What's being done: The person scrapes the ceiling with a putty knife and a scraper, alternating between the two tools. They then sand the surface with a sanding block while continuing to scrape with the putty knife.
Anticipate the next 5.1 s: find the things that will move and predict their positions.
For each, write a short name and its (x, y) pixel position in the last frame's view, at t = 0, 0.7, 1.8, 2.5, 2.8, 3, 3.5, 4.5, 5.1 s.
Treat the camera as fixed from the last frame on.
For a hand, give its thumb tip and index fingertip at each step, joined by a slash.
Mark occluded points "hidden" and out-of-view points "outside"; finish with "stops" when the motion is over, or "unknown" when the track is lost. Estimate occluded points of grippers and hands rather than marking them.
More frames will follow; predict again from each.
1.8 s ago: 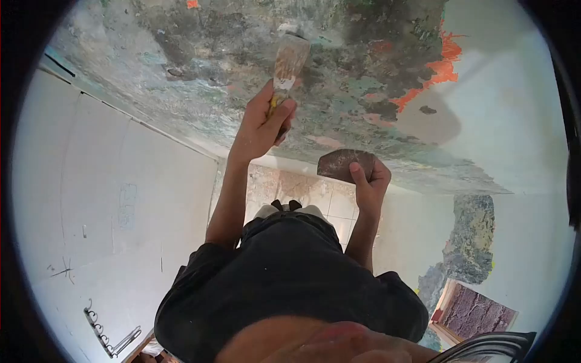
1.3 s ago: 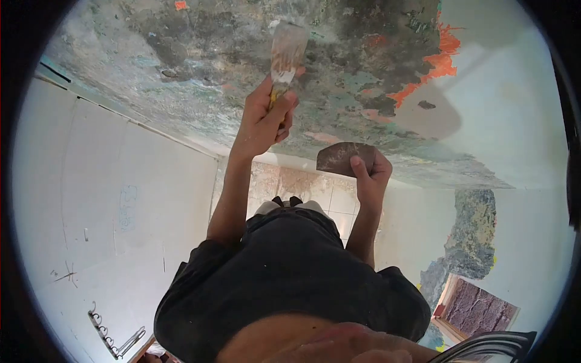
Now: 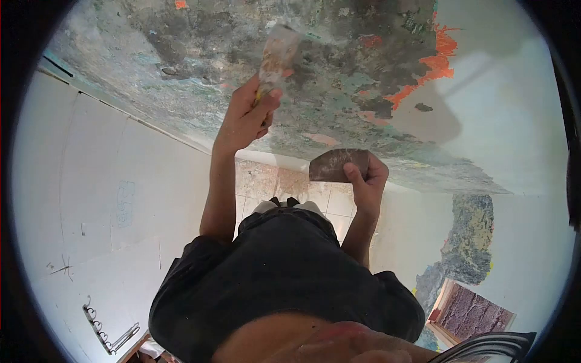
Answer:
putty knife with yellow handle: (271, 76) (263, 75) (251, 61) (252, 66) (258, 72) (259, 74) (265, 72) (264, 78) (275, 84)
brown folded sandpaper: (338, 166) (339, 165) (346, 177) (344, 176) (341, 173) (338, 175) (336, 171) (330, 181) (327, 179)
left hand: (278, 91)/(288, 72) (270, 90)/(281, 71) (251, 76)/(262, 63) (255, 79)/(264, 67) (265, 85)/(276, 72) (268, 85)/(279, 72) (269, 86)/(282, 74) (272, 89)/(283, 77) (285, 94)/(296, 82)
right hand: (346, 165)/(347, 160) (346, 165)/(347, 162) (352, 175)/(356, 174) (352, 174)/(353, 170) (348, 170)/(351, 168) (346, 172)/(348, 168) (344, 172)/(345, 169) (337, 181)/(338, 174) (334, 182)/(336, 177)

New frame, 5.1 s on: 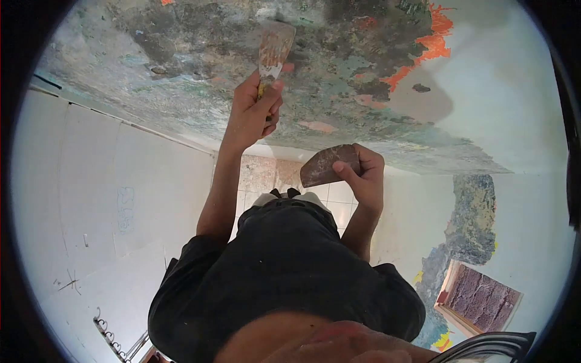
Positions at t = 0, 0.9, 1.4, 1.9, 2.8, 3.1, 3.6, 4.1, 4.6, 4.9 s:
putty knife with yellow handle: (270, 72) (281, 71) (286, 77) (281, 78) (271, 77) (270, 74) (265, 72) (263, 71) (259, 71) (264, 70)
brown folded sandpaper: (330, 165) (334, 166) (340, 165) (339, 166) (332, 170) (331, 171) (329, 168) (330, 170) (325, 174) (328, 179)
left hand: (281, 81)/(291, 68) (295, 76)/(304, 63) (298, 82)/(306, 71) (294, 82)/(301, 71) (284, 82)/(294, 70) (282, 79)/(293, 69) (277, 79)/(288, 70) (274, 78)/(285, 71) (272, 78)/(281, 70) (278, 78)/(287, 71)

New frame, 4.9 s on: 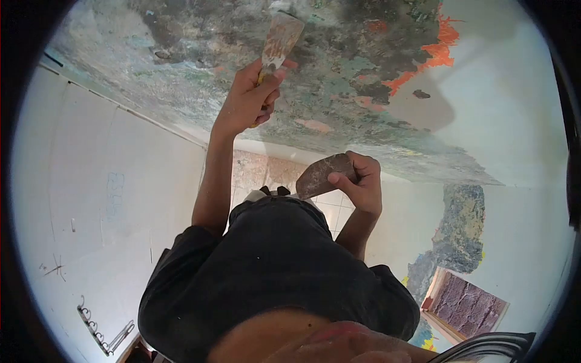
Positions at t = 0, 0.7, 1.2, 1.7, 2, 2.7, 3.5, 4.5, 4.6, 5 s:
putty knife with yellow handle: (271, 62) (276, 65) (281, 65) (283, 63) (289, 61) (282, 75) (351, 121) (320, 72) (321, 73) (315, 70)
brown folded sandpaper: (325, 175) (320, 171) (331, 171) (331, 167) (332, 167) (337, 190) (310, 161) (231, 146) stops
left hand: (285, 70)/(294, 65) (287, 72)/(297, 67) (292, 72)/(302, 67) (295, 71)/(306, 66) (302, 69)/(312, 65) (295, 80)/(303, 79) (292, 151)/(300, 133) (227, 156)/(226, 130) (222, 153)/(220, 126) (215, 147)/(222, 132)
right hand: (328, 174)/(334, 170) (324, 171)/(331, 169) (335, 170)/(340, 166) (334, 164)/(344, 166) (333, 165)/(339, 164) (333, 177)/(342, 170) (320, 129)/(319, 120) (303, 96)/(303, 85) (303, 90)/(307, 76) (297, 89)/(298, 77)

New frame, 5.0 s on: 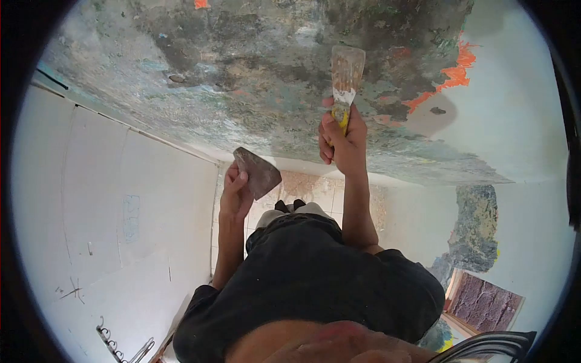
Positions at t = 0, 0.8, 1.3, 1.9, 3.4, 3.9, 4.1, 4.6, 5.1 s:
putty knife with yellow handle: (343, 97) (344, 95) (345, 100) (349, 96) (348, 101) (347, 100) (345, 97) (346, 100) (358, 105)
brown folded sandpaper: (258, 172) (284, 189) (279, 186) (285, 188) (250, 162) (247, 167) (240, 168) (246, 167) (253, 172)
left hand: (245, 175)/(248, 158) (278, 191)/(281, 171) (275, 187)/(272, 171) (287, 200)/(283, 168) (243, 172)/(242, 148) (239, 170)/(241, 152) (235, 172)/(235, 150) (259, 184)/(245, 151) (262, 189)/(251, 158)
right hand: (327, 117)/(326, 105) (328, 115)/(326, 103) (329, 120)/(326, 107) (332, 112)/(330, 100) (332, 120)/(331, 107) (331, 117)/(329, 106) (330, 115)/(328, 104) (328, 116)/(327, 104) (345, 122)/(342, 113)

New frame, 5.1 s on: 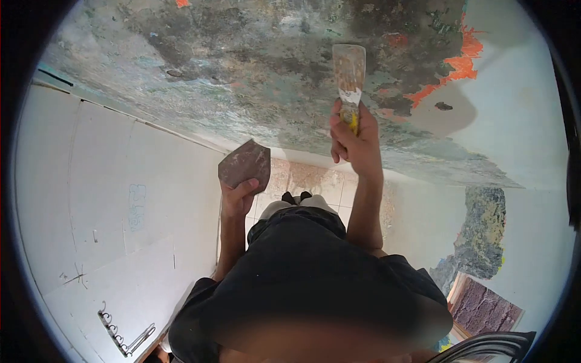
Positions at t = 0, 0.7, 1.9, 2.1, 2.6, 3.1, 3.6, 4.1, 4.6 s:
putty knife with yellow handle: (350, 97) (362, 86) (348, 84) (352, 87) (355, 104) (346, 100) (347, 101) (349, 105) (346, 101)
brown folded sandpaper: (245, 166) (251, 167) (258, 169) (250, 171) (254, 175) (255, 175) (250, 177) (254, 177) (256, 181)
left hand: (253, 184)/(244, 151) (258, 183)/(254, 158) (265, 184)/(260, 160) (258, 187)/(254, 160) (260, 182)/(256, 165) (261, 181)/(257, 164) (257, 182)/(254, 166) (260, 184)/(257, 166) (263, 186)/(259, 168)
right hand: (336, 116)/(334, 106) (350, 108)/(353, 75) (336, 106)/(336, 84) (340, 107)/(338, 85) (337, 117)/(336, 101) (334, 115)/(331, 96) (333, 117)/(331, 96) (337, 116)/(336, 109) (336, 111)/(333, 106)

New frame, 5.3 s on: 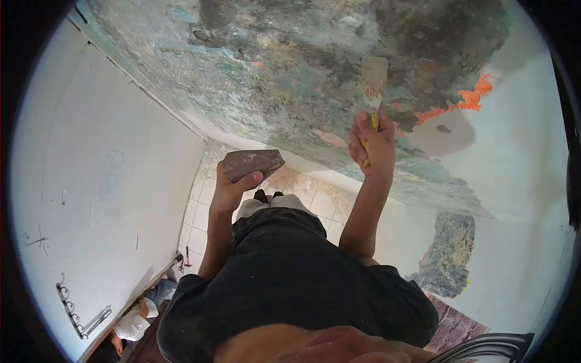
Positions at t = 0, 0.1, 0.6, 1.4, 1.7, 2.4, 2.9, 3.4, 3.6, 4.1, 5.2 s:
putty knife with yellow handle: (372, 104) (371, 97) (370, 100) (371, 100) (348, 93) (330, 87) (320, 87) stops
brown folded sandpaper: (252, 165) (252, 164) (253, 162) (259, 160) (253, 156) (248, 146) (248, 156) (236, 157) (238, 157) stops
left hand: (259, 172)/(256, 153) (259, 176)/(256, 157) (260, 176)/(257, 156) (267, 170)/(266, 154) (259, 164)/(258, 148) (255, 157)/(256, 141) (254, 166)/(253, 148) (243, 165)/(243, 148) (244, 165)/(244, 149) (249, 167)/(250, 151) (247, 170)/(248, 153)
right hand: (361, 109)/(361, 109) (359, 105)/(359, 104) (362, 108)/(362, 116) (361, 102)/(362, 111) (336, 105)/(339, 108) (314, 97)/(314, 84) (306, 92)/(306, 92) (308, 91)/(309, 93) (305, 92)/(306, 93) (308, 91)/(310, 93) (308, 92)/(311, 95)

